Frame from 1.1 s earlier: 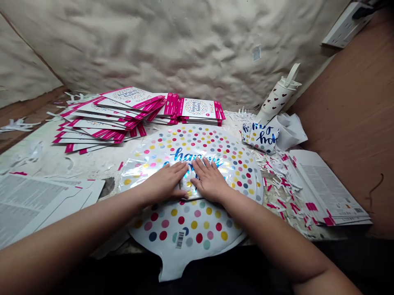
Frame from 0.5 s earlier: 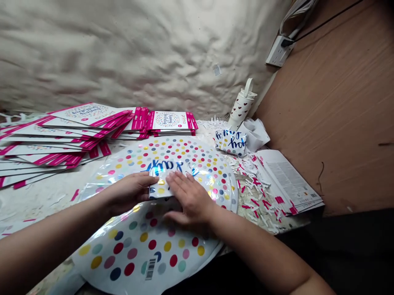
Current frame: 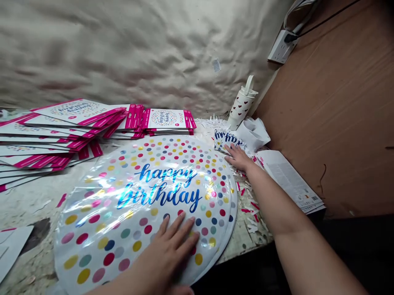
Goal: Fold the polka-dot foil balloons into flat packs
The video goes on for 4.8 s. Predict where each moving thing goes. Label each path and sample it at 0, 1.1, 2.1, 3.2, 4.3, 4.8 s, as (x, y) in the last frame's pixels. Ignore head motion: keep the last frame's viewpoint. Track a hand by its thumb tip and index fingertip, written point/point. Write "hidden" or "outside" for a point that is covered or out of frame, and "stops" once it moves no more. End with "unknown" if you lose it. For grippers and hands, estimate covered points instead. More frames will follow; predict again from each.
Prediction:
polka-dot foil birthday balloon: (151, 201) (141, 224) (153, 190) (149, 179) (159, 179) (158, 183)
left hand: (188, 286)/(200, 236) (154, 263)/(155, 270) (94, 220)/(107, 211) (165, 222)/(164, 192) (184, 215)/(176, 187) (188, 213)/(182, 190)
right hand: (228, 156)/(226, 145) (186, 254)/(187, 252) (228, 192)/(221, 191) (213, 166)/(219, 156) (210, 200)/(214, 181) (148, 175)/(163, 141)

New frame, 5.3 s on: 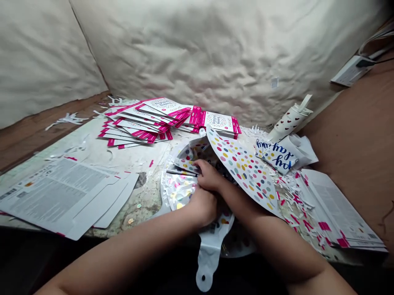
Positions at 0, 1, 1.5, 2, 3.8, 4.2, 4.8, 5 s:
polka-dot foil birthday balloon: (225, 160) (272, 143) (259, 159) (240, 183) (225, 169) (227, 171) (219, 175) (219, 172)
polka-dot foil birthday balloon: (191, 195) (191, 195) (198, 180) (180, 184) (221, 167) stops
left hand: (218, 206)/(216, 201) (206, 194)/(202, 179) (217, 226)/(228, 196) (207, 132)/(212, 143) (246, 207)/(249, 187) (220, 206)/(226, 206) (201, 219)/(202, 212) (200, 212)/(202, 212)
right hand: (201, 177)/(190, 166) (296, 145)/(293, 146) unknown

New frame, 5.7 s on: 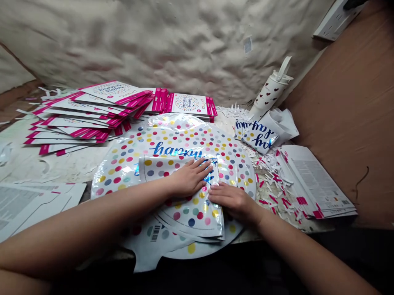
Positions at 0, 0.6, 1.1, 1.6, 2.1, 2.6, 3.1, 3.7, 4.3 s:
polka-dot foil birthday balloon: (188, 195) (183, 176) (178, 185) (175, 184) (178, 184) (176, 181) (204, 207) (200, 176) (203, 168)
left hand: (209, 181)/(215, 168) (153, 170)/(156, 158) (186, 220)/(187, 193) (137, 183)/(143, 176) (140, 183)/(144, 182) (185, 206)/(183, 184) (185, 218)/(205, 203) (193, 174)/(187, 184) (186, 180)/(194, 177)
right hand: (219, 200)/(208, 199) (218, 167)/(219, 177) (200, 178)/(198, 169) (195, 182)/(197, 165) (195, 181)/(198, 165) (206, 194)/(197, 193) (219, 213)/(205, 207) (209, 168)/(206, 159) (200, 182)/(193, 164)

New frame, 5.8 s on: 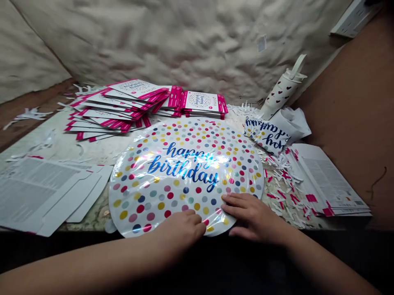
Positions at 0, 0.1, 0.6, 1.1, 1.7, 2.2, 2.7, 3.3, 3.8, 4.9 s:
polka-dot foil birthday balloon: (186, 174) (188, 171) (205, 165) (206, 158) (204, 168) (206, 145) (205, 150) (206, 148) (206, 148) (200, 147)
left hand: (195, 235)/(199, 237) (192, 223)/(199, 221) (158, 193)/(167, 195) (132, 225)/(136, 233) (149, 187)/(166, 179) (156, 148)/(156, 148) unknown
right hand: (232, 230)/(220, 207) (233, 222)/(221, 206) (238, 208)/(247, 211) (246, 175)/(241, 177) (257, 199)/(244, 181) (252, 160)/(252, 165) (248, 158)/(251, 162) (247, 146)/(253, 148) (200, 178)/(205, 159) (251, 136)/(262, 128)

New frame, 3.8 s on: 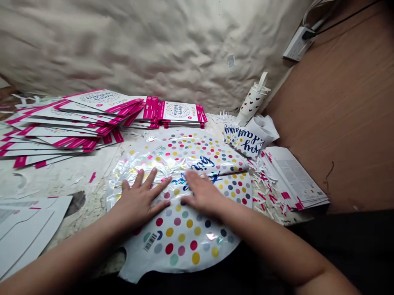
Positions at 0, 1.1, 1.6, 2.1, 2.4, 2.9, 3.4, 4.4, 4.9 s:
polka-dot foil birthday balloon: (188, 162) (182, 162) (185, 158) (183, 150) (158, 154) (158, 148) (225, 131) (197, 175) (192, 168)
left hand: (167, 201)/(168, 179) (199, 201)/(185, 172) unknown
right hand: (184, 195)/(188, 173) (230, 148)/(239, 138) (148, 189)/(132, 172) (196, 155)/(198, 144) (181, 163)/(174, 153) (169, 163)/(166, 165) (223, 178)/(216, 171) (240, 156)/(243, 157) (246, 149)/(246, 149)

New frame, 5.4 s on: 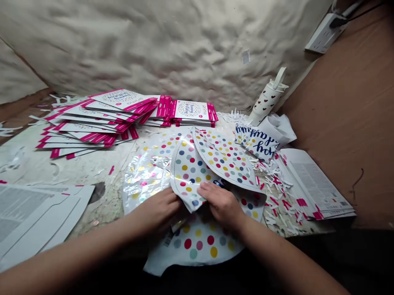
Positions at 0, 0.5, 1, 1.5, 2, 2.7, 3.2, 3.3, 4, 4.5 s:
polka-dot foil birthday balloon: (196, 174) (186, 180) (180, 178) (186, 200) (180, 186) (182, 186) (205, 213) (205, 215) (196, 187) (203, 180)
left hand: (183, 212)/(188, 209) (165, 237)/(175, 221) (172, 221)/(177, 219) (210, 185)/(219, 176) (144, 177)/(149, 162) (189, 220)/(188, 193) (188, 225)/(210, 213) (187, 228)/(207, 214) (190, 185)/(182, 197) (194, 192)/(198, 172)
right hand: (211, 199)/(195, 190) (190, 223)/(179, 208) (238, 167)/(241, 144) (214, 211)/(204, 208) (216, 182)/(221, 193) (209, 203)/(203, 200) (224, 211)/(215, 197) (222, 221)/(207, 220) (197, 216)/(192, 186) (200, 201)/(193, 184)

